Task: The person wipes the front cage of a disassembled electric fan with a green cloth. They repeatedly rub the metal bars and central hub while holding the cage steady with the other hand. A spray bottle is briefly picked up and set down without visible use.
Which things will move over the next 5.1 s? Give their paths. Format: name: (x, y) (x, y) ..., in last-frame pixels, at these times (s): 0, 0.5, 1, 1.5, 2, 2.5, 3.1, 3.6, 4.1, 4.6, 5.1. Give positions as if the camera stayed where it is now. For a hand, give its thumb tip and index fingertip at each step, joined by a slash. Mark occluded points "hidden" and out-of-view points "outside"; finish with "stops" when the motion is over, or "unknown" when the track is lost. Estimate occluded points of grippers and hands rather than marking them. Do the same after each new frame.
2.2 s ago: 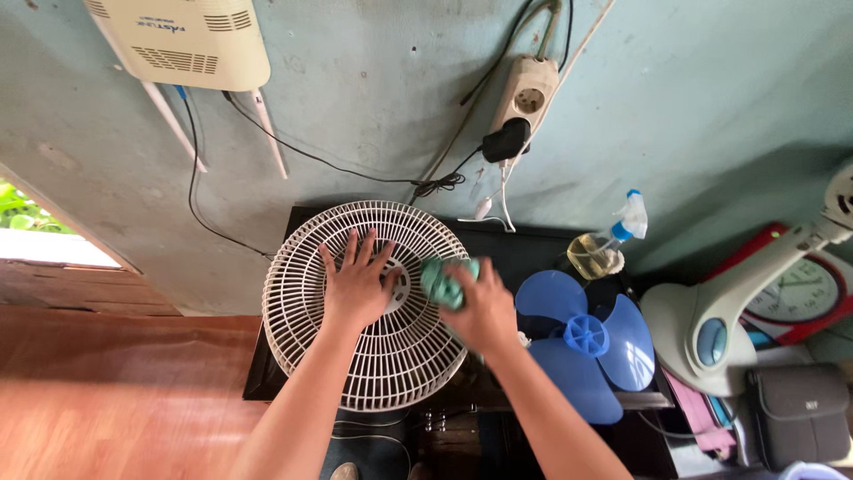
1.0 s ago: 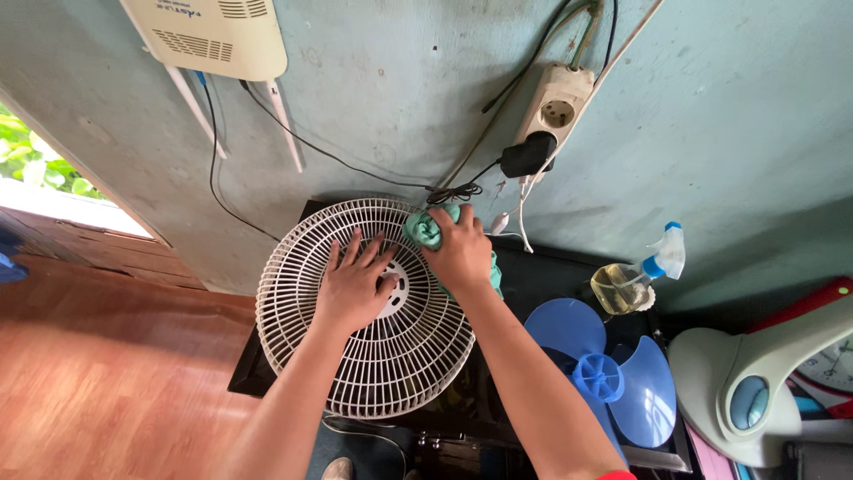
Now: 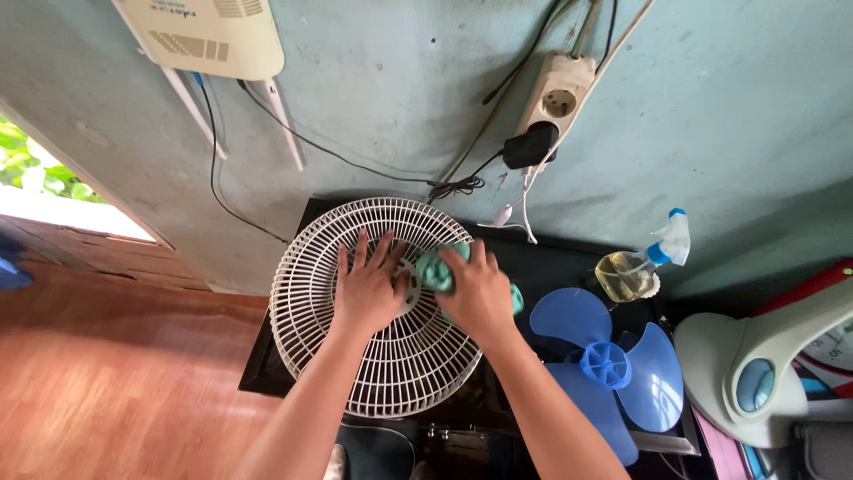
green cloth: (443, 269) (439, 261) (405, 220) (411, 221) (447, 287) (448, 320) (461, 318) (439, 328) (431, 329) (398, 330) (396, 315)
round white fan cage: (377, 305) (374, 305) (367, 310) (364, 303) (364, 304) (369, 298) (367, 300) (369, 302) (366, 298) (359, 296) (357, 295)
left hand: (404, 275)/(401, 243) (400, 282)/(397, 244) (384, 301)/(389, 257) (384, 295)/(387, 255) (384, 296)/(390, 256) (388, 291)/(393, 255) (405, 286)/(402, 249) (403, 282)/(402, 247) (400, 280)/(399, 246) stops
right hand: (444, 295)/(443, 252) (432, 282)/(439, 243) (397, 238)/(399, 199) (401, 240)/(409, 202) (437, 307)/(455, 270) (439, 337)/(455, 297) (449, 336)/(467, 295) (435, 351)/(441, 306) (431, 353)/(436, 307) (398, 353)/(394, 311) (395, 341)/(393, 298)

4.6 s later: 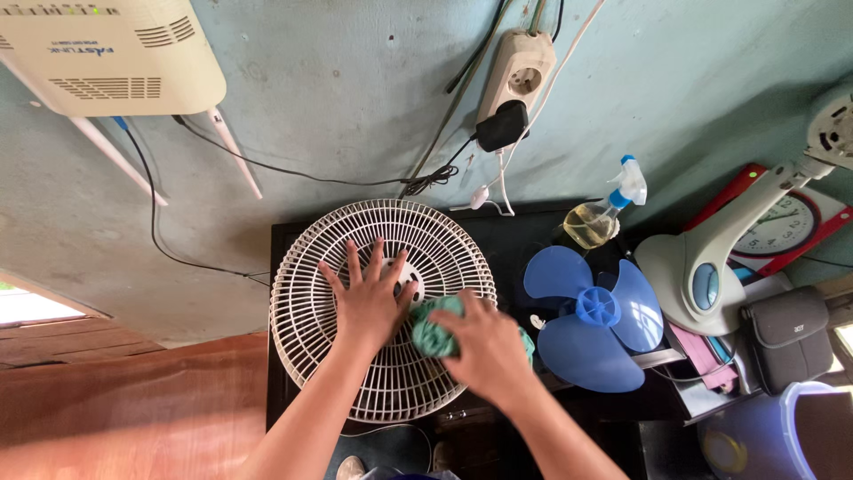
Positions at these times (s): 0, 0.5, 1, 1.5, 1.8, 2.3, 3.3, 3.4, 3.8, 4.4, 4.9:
green cloth: (440, 329) (431, 316) (450, 269) (453, 318) (484, 275) (489, 281) (469, 315) (470, 298) (450, 243) (446, 217) (452, 268)
right hand: (446, 351)/(431, 313) (439, 341)/(424, 302) (422, 291)/(454, 252) (447, 339)/(440, 302) (474, 286)/(483, 253) (480, 290)/(492, 259) (464, 337)/(468, 302) (463, 315)/(469, 280) (441, 258)/(445, 221) (435, 226)/(443, 198) (448, 281)/(451, 250)

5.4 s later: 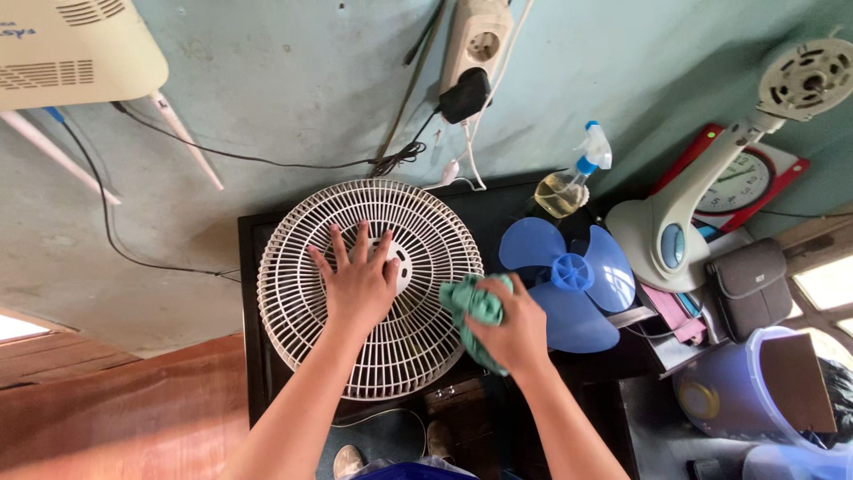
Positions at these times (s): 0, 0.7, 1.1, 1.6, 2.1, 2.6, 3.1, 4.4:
green cloth: (476, 307) (482, 259) (462, 270) (450, 265) (448, 247) (444, 272) (429, 282) (446, 259)
right hand: (466, 317)/(477, 287) (473, 270)/(481, 241) (466, 288)/(453, 254) (456, 286)/(439, 252) (445, 273)/(437, 218) (451, 291)/(443, 259) (399, 299)/(430, 267) (423, 285)/(443, 241)

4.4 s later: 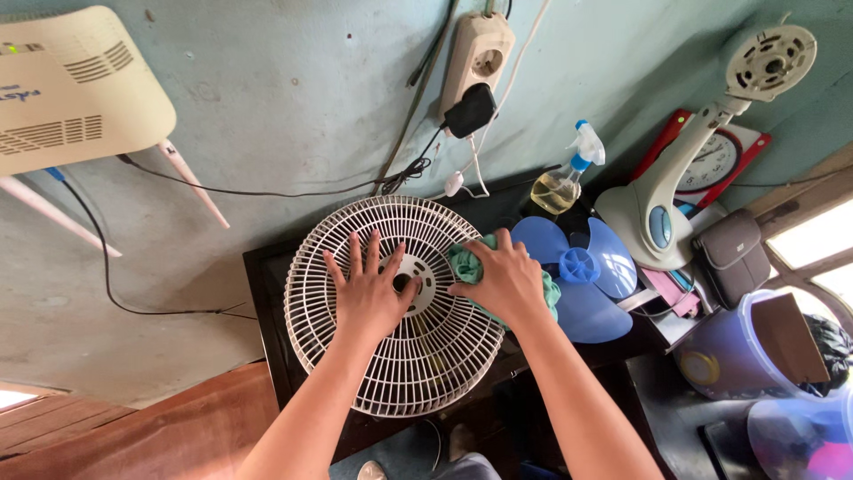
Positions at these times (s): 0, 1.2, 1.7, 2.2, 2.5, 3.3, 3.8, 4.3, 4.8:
green cloth: (473, 265) (471, 249) (462, 315) (456, 311) (475, 251) (497, 271) (508, 271) (508, 258) (500, 272)
left hand: (417, 281)/(398, 244) (415, 281)/(398, 248) (416, 277)/(401, 246) (421, 288)/(399, 247) (430, 295)/(405, 253) (437, 267)/(406, 235) (429, 257)/(395, 236) (440, 259)/(402, 236) (437, 258)/(401, 236)
right hand: (454, 294)/(468, 248) (465, 259)/(458, 230) (459, 341)/(446, 305) (459, 331)/(441, 298) (472, 267)/(467, 233) (500, 293)/(485, 253) (502, 285)/(494, 245) (501, 274)/(499, 233) (502, 291)/(490, 254)

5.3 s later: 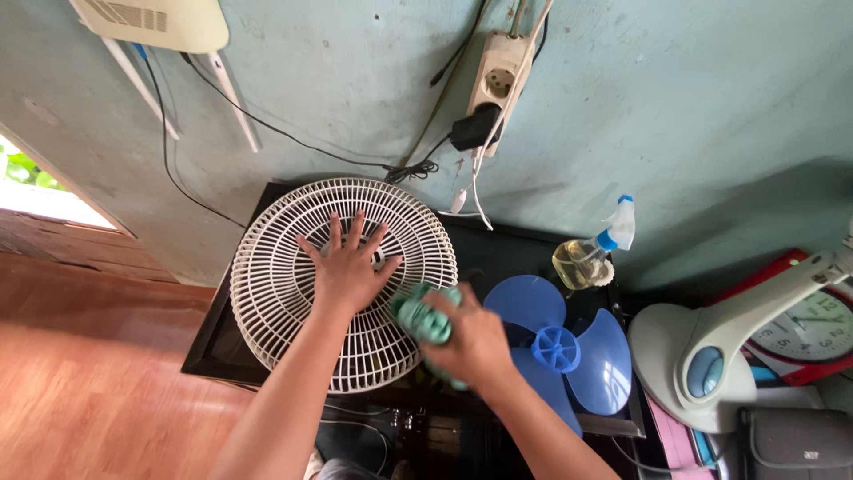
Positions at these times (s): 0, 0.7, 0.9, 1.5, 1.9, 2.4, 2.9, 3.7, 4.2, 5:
green cloth: (426, 319) (448, 297) (451, 277) (415, 279) (395, 287) (402, 279) (409, 283) (359, 316) (387, 280) (440, 274)
round white fan cage: (344, 284) (345, 285) (340, 280) (328, 281) (320, 277) (320, 277) (322, 277) (320, 278) (321, 280) (335, 285)
left hand: (398, 259)/(383, 224) (400, 258)/(383, 221) (398, 260)/(382, 222) (367, 277)/(363, 226) (359, 276)/(360, 227) (360, 275)/(361, 225) (359, 274)/(361, 226) (358, 271)/(361, 225) (359, 277)/(361, 227) (380, 266)/(373, 226)
right hand: (428, 345)/(426, 301) (438, 305)/(449, 266) (439, 285)/(453, 250) (404, 295)/(420, 255) (384, 306)/(406, 265) (387, 296)/(414, 260) (396, 299)/(426, 262) (352, 345)/(370, 299) (354, 297)/(398, 240) (427, 272)/(436, 246)

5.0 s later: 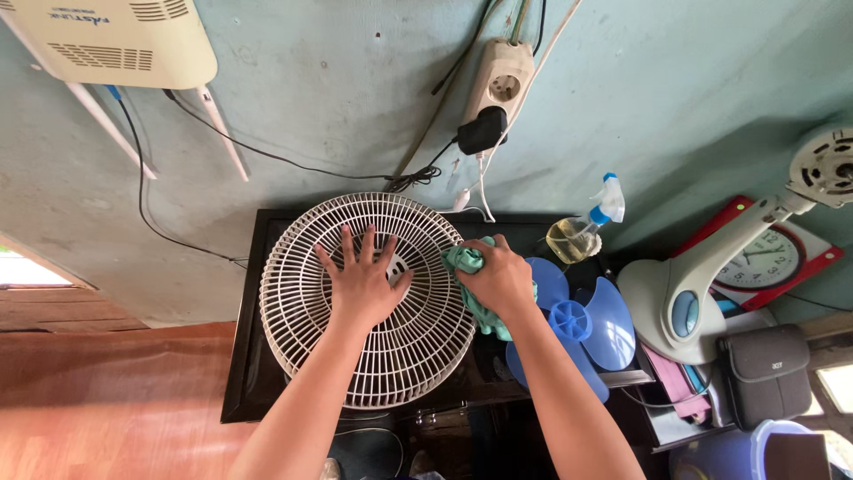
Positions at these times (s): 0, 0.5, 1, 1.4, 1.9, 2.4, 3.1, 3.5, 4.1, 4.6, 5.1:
green cloth: (471, 269) (473, 305) (470, 282) (456, 326) (462, 280) (457, 284) (460, 283) (440, 330) (455, 240) (453, 246) (452, 302)
right hand: (459, 270)/(461, 244) (462, 313)/(465, 278) (446, 287)/(471, 261) (446, 343)/(449, 304) (435, 293)/(459, 261) (438, 290)/(451, 243) (443, 282)/(458, 261) (429, 344)/(429, 315) (440, 246)/(447, 218) (435, 254)/(445, 223) (424, 308)/(424, 277)

